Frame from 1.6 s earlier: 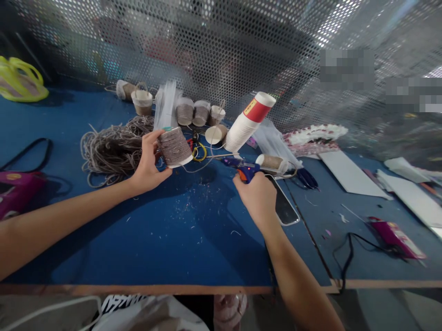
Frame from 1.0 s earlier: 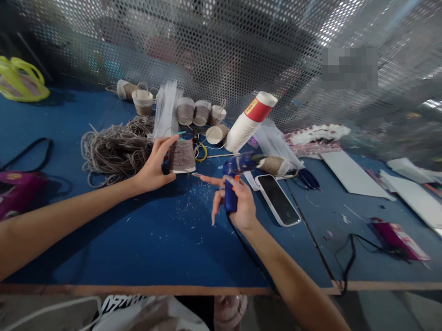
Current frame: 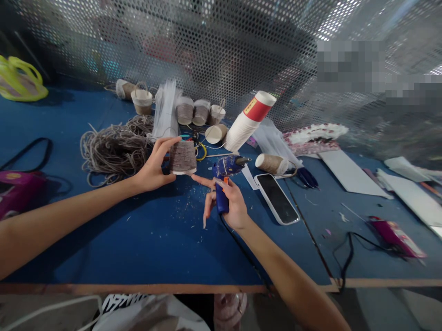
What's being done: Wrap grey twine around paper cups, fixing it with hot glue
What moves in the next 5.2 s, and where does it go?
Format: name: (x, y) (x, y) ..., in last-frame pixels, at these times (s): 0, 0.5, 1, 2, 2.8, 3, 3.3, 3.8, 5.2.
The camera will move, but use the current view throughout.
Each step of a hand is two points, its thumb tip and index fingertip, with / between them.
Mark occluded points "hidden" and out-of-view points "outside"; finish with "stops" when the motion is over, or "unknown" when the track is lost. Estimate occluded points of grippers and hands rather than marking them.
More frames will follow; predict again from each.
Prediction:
paper cup wrapped in grey twine: (183, 157) (182, 154) (181, 152) (182, 152) (182, 151) (181, 150) stops
blue hot glue gun: (226, 173) (233, 167) (229, 168) (228, 169) (233, 166) (235, 166) (236, 166) (239, 165) (243, 164)
left hand: (180, 172)/(190, 140) (183, 171)/(182, 139) (184, 170)/(180, 137) (185, 172)/(182, 139) (185, 172)/(180, 138) (185, 171)/(179, 138) (187, 171)/(178, 137) (186, 173)/(177, 136) (185, 173)/(174, 134)
right hand: (227, 179)/(219, 182) (233, 176)/(249, 179) (230, 178)/(243, 180) (232, 179)/(243, 180) (238, 178)/(248, 178) (238, 177)/(250, 179) (239, 177)/(251, 178) (240, 176)/(252, 176) (243, 175)/(254, 175)

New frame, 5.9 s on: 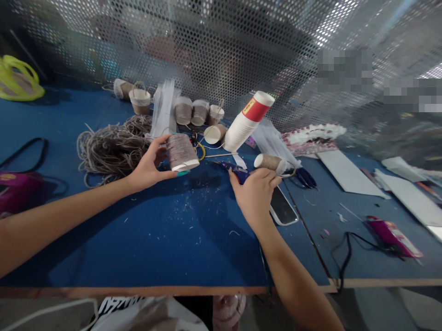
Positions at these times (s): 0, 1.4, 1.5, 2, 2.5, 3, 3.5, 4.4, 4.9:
right hand: (238, 170)/(256, 170) (224, 183)/(230, 177) (231, 181)/(236, 176) (212, 199)/(213, 193) (218, 192)/(219, 184) (215, 200)/(213, 196) (222, 189)/(222, 186) (223, 191)/(223, 186) (237, 179)/(243, 173)

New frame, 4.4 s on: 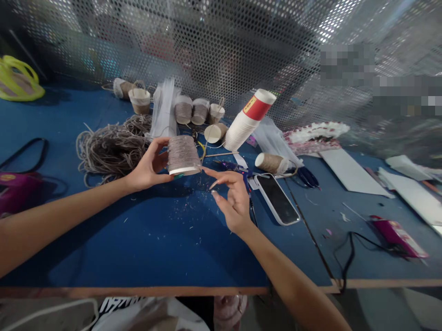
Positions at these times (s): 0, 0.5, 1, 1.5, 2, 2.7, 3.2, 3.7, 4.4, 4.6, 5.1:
paper cup wrapped in grey twine: (184, 154) (181, 154) (180, 155) (183, 157) (180, 168) (174, 153) (170, 148) (174, 151) stops
blue hot glue gun: (238, 170) (238, 170) (238, 170) (238, 170) (238, 170) (238, 170) (237, 170) (241, 166) (225, 168) stops
left hand: (184, 178)/(180, 143) (183, 178)/(178, 142) (183, 177)/(178, 143) (186, 182)/(182, 143) (189, 188)/(189, 139) (190, 176)/(175, 138) (188, 170)/(163, 133) (187, 173)/(172, 132) (189, 174)/(174, 134) stops
right hand: (223, 191)/(223, 185) (238, 179)/(243, 173) (210, 200)/(206, 188) (209, 196)/(222, 182) (193, 203)/(204, 198) (221, 180)/(229, 177) (234, 168)/(258, 170) (246, 171)/(250, 178) (226, 179)/(231, 178) (226, 179)/(231, 175) (228, 179)/(232, 170)

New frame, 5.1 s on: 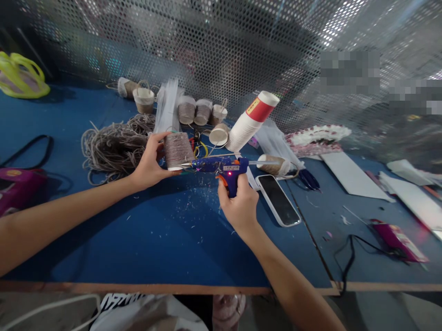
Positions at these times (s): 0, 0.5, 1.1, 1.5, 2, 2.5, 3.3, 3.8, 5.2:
paper cup wrapped in grey twine: (178, 151) (178, 150) (177, 149) (177, 148) (171, 144) (175, 148) (180, 155) stops
blue hot glue gun: (227, 168) (231, 167) (237, 165) (236, 164) (242, 170) (240, 178) stops
left hand: (191, 173)/(179, 135) (190, 173)/(177, 136) (188, 172)/(174, 136) (188, 173)/(172, 137) (188, 167)/(167, 130) unknown
right hand: (230, 180)/(234, 171) (234, 179)/(237, 171) (241, 177)/(242, 172) (241, 176)/(242, 173) (243, 173)/(252, 178) (221, 190)/(228, 176) (209, 196)/(217, 182) (214, 195)/(221, 183) (219, 186)/(222, 173)

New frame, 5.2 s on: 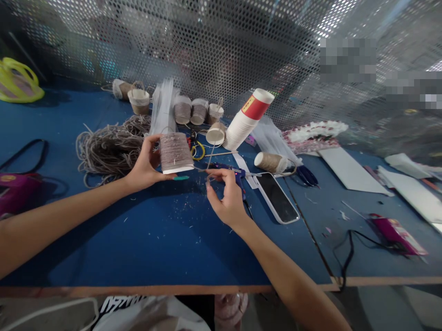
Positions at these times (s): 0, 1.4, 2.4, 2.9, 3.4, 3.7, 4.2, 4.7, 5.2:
left hand: (184, 180)/(173, 139) (184, 184)/(177, 142) (183, 183)/(177, 141) (183, 181)/(175, 139) (183, 181)/(176, 139) (182, 179)/(174, 138) (187, 182)/(181, 143) (184, 184)/(177, 142) (189, 188)/(184, 137)
right hand: (216, 185)/(219, 172) (212, 194)/(219, 186) (210, 186)/(213, 168) (233, 177)/(246, 165) (210, 200)/(202, 197) (211, 200)/(205, 191) (207, 200)/(198, 199) (207, 194)/(208, 186) (199, 199)/(207, 184)

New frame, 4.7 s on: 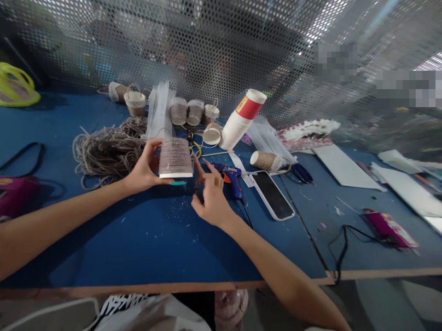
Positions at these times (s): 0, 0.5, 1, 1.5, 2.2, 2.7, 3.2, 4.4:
paper cup wrapped in grey twine: (175, 158) (175, 160) (187, 163) (180, 156) (181, 162) (177, 160) (182, 161) (181, 162)
blue hot glue gun: (231, 176) (231, 176) (231, 176) (231, 176) (231, 176) (231, 176) (230, 172) (221, 165)
left hand: (182, 184)/(173, 142) (187, 187)/(180, 138) (191, 188)/(193, 143) (190, 181)/(181, 134) (186, 182)/(186, 138) (180, 163)/(185, 145) (187, 180)/(184, 149) (186, 177)/(186, 144)
right hand: (204, 194)/(205, 185) (197, 198)/(204, 183) (200, 193)/(212, 180) (206, 190)/(219, 176) (213, 188)/(224, 177) (233, 166)/(247, 163) (230, 175)/(238, 182) (227, 176)/(243, 177)

